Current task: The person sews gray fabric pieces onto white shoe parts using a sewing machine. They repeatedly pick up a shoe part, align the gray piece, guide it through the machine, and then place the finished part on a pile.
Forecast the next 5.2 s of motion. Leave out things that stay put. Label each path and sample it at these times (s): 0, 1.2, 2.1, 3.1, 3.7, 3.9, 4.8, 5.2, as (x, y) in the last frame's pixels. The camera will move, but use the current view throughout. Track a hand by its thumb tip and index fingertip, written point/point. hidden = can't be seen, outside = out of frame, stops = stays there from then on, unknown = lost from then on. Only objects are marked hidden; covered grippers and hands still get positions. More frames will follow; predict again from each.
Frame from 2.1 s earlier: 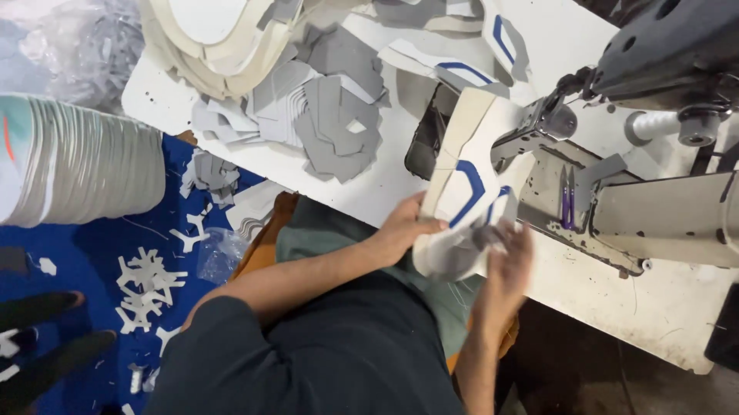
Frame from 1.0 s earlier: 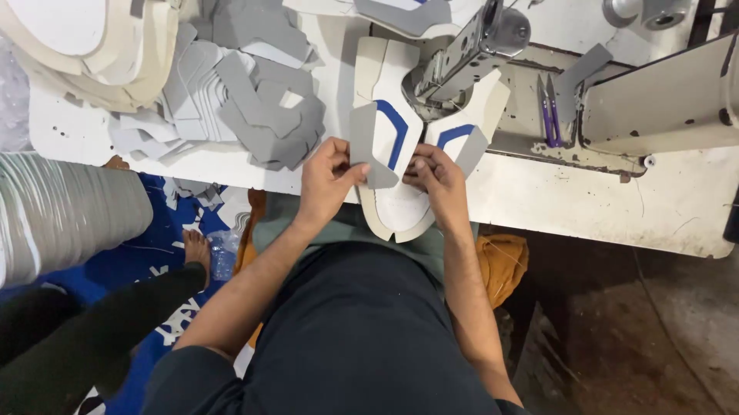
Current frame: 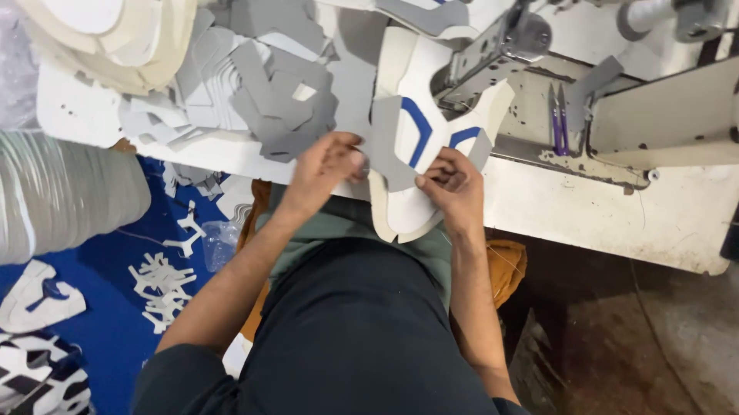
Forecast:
white shoe upper with blue stripes: (427, 141) (452, 142) (497, 106) (527, 92) (527, 92) (527, 92) (557, 97) (517, 92)
white shoe upper with blue stripes: (425, 14) (425, 14) (425, 14) (425, 14) outside outside outside outside
gray fabric piece: (387, 145) (423, 146) (480, 78) (501, 63) (501, 63) (501, 63) (490, 57) (487, 47)
black-handled scissors: hidden hidden hidden (444, 130) (445, 138) (461, 136) (537, 154) (537, 154)
left hand: (354, 153)/(355, 141) (484, 99)/(468, 91) (492, 65)/(480, 33) (426, 37)/(435, 42) outside outside (515, 95)/(492, 18) (514, 77)/(493, 7)
right hand: (416, 181)/(426, 155) (433, 185)/(469, 168) (502, 137)/(535, 96) (423, 201)/(416, 186) (430, 183)/(438, 175) (424, 149)/(445, 144) (581, 154)/(596, 124) (530, 100)/(525, 95)

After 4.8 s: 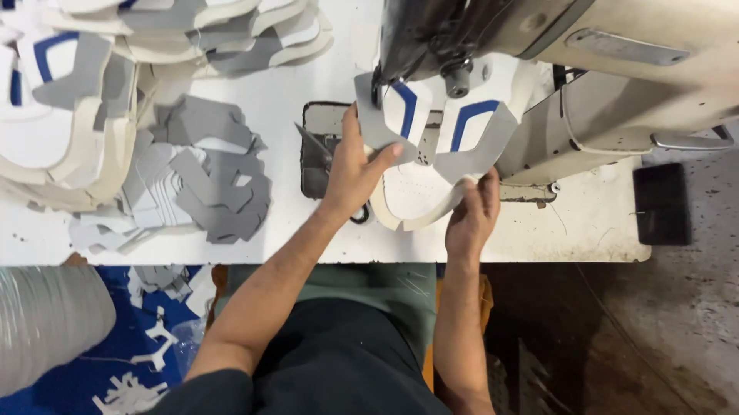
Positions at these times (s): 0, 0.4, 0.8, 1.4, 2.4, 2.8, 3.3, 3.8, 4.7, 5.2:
white shoe upper with blue stripes: (433, 144) (402, 147) (397, 145) (371, 142) (359, 129) (389, 121) (370, 105) (346, 92) (304, 51) (319, 19)
gray fabric piece: (379, 127) (375, 121) (381, 127) (374, 121) (366, 73) (361, 59) (332, 82) (320, 99) (323, 76) (316, 13)
left hand: (399, 149)/(368, 103) (393, 137)/(366, 96) (371, 123)/(364, 97) (371, 82)/(380, 78) (364, 85)/(363, 63) (360, 95)/(352, 71) (355, 112)/(341, 93) (343, 108)/(338, 103) (345, 93)/(344, 90) (327, 31)/(319, 22)
right hand: (468, 181)/(476, 157) (413, 150)/(411, 147) (407, 155)/(415, 157) (384, 145)/(389, 149) (411, 190)/(412, 170) (433, 168)/(449, 137) (406, 147)/(420, 117) (429, 122)/(429, 96) unknown

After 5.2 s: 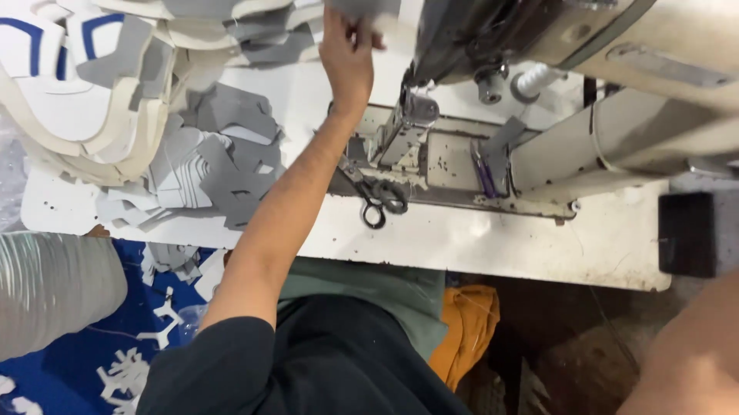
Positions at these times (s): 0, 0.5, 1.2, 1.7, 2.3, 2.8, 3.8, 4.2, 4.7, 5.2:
white shoe upper with blue stripes: (369, 14) (374, 78) stops
white shoe upper with blue stripes: (63, 83) (98, 81) (299, 195) (366, 206) (364, 210) (364, 208) (350, 207) (350, 203) (368, 197) (384, 182)
gray fabric piece: (364, 7) (365, 97) (365, 97) (365, 97) (365, 97) (365, 97) (365, 97) (365, 97) (365, 97) hidden
gray fabric piece: hidden hidden hidden (247, 173) (265, 179) (334, 213) (336, 217) (342, 224) (356, 205) (383, 167)
left hand: (370, 26)/(363, 16) (167, 49)/(90, 39) (270, 177)/(246, 128) (356, 218)/(350, 202) (270, 181)/(256, 173) (338, 228)/(327, 216) (344, 233)/(335, 213) (347, 196)/(345, 190) (399, 164)/(404, 162) (406, 126)/(395, 115)

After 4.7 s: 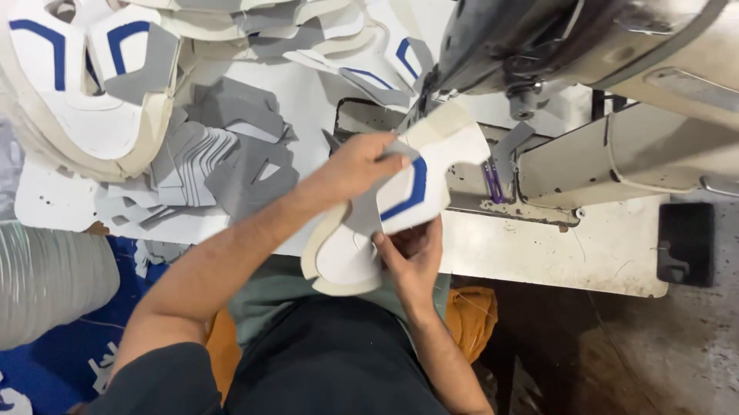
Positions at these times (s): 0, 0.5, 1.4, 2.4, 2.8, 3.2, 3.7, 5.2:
white shoe upper with blue stripes: (381, 67) (381, 67) (381, 67) (381, 67) (352, 27) (283, 38) outside (260, 10)
white shoe upper with blue stripes: (390, 198) (409, 182) (423, 173) (436, 181) stops
gray fabric piece: (372, 88) hidden hidden hidden (356, 49) (323, 68) hidden hidden
gray fabric piece: (367, 205) (395, 166) (410, 150) (420, 153) (420, 153) (420, 153) (420, 153) (413, 148)
black-handled scissors: (334, 145) (334, 145) (334, 145) (334, 145) (363, 193) (386, 194) (386, 184) (385, 205)
left hand: (407, 163)/(410, 161) (413, 125)/(400, 114) (409, 117)/(401, 96) (376, 120)/(386, 119) (362, 57)/(363, 67) (329, 75)/(328, 84) outside (412, 168)/(401, 122)
right hand: (377, 235)/(411, 203) (406, 204)/(428, 168) (427, 183)/(447, 142) (401, 287)/(388, 279) (384, 226)/(378, 210) (381, 220)/(391, 206) (384, 208)/(395, 213) (425, 187)/(427, 187)

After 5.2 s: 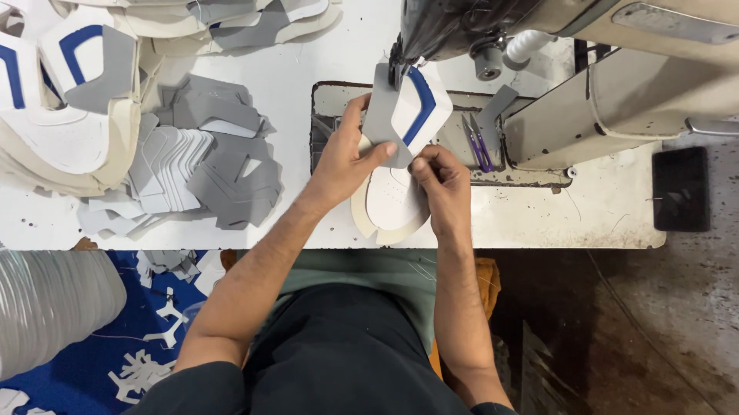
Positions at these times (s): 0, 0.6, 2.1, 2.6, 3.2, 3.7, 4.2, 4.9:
white shoe upper with blue stripes: (402, 150) (394, 145) (390, 120) (378, 112) (366, 105) (400, 103) (392, 91) (358, 68)
gray fabric piece: (383, 121) (378, 119) (388, 93) (383, 80) (371, 43) (380, 22) (348, 59) (332, 71)
left hand: (394, 143)/(378, 96) (392, 134)/(372, 96) (382, 77)/(388, 60) (381, 90)/(370, 62) (380, 56)/(371, 26) (377, 52)/(359, 20) (361, 70)/(356, 54) (359, 84)/(346, 72)
right hand: (410, 162)/(413, 161) (407, 157)/(410, 160) (406, 126)/(406, 138) (393, 115)/(387, 135) (421, 171)/(424, 150) (424, 166)/(442, 136) (413, 149)/(427, 120) (447, 109)/(445, 86)

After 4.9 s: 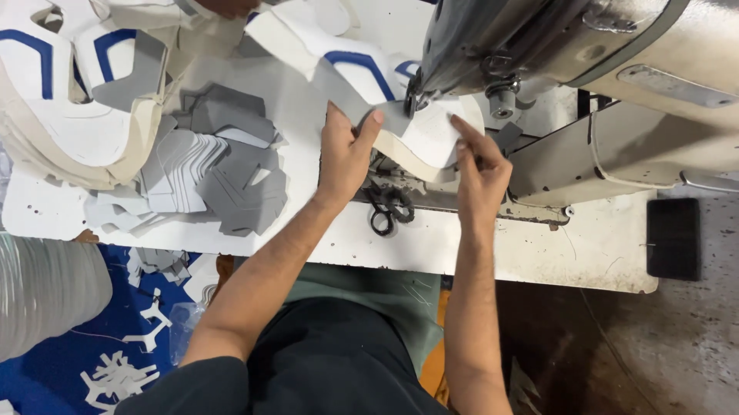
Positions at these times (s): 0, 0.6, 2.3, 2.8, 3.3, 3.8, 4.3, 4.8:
white shoe upper with blue stripes: (381, 101) (365, 69) (348, 61) (361, 23) (378, 72) stops
white shoe upper with blue stripes: (78, 98) (78, 98) (78, 98) (78, 98) (106, 93) (120, 80) (129, 74) (302, 204)
gray fabric piece: (356, 101) (356, 89) (359, 85) (366, 53) (378, 96) (378, 96) (378, 96) hidden
left hand: (379, 115)/(368, 102) (375, 102)/(372, 103) (377, 103)/(369, 95) (365, 67)/(354, 53) (73, 77)/outside (89, 74)/(28, 67) (119, 65)/(27, 22) (306, 227)/(252, 160)
right hand: (459, 143)/(459, 122) (489, 108)/(494, 93) unknown

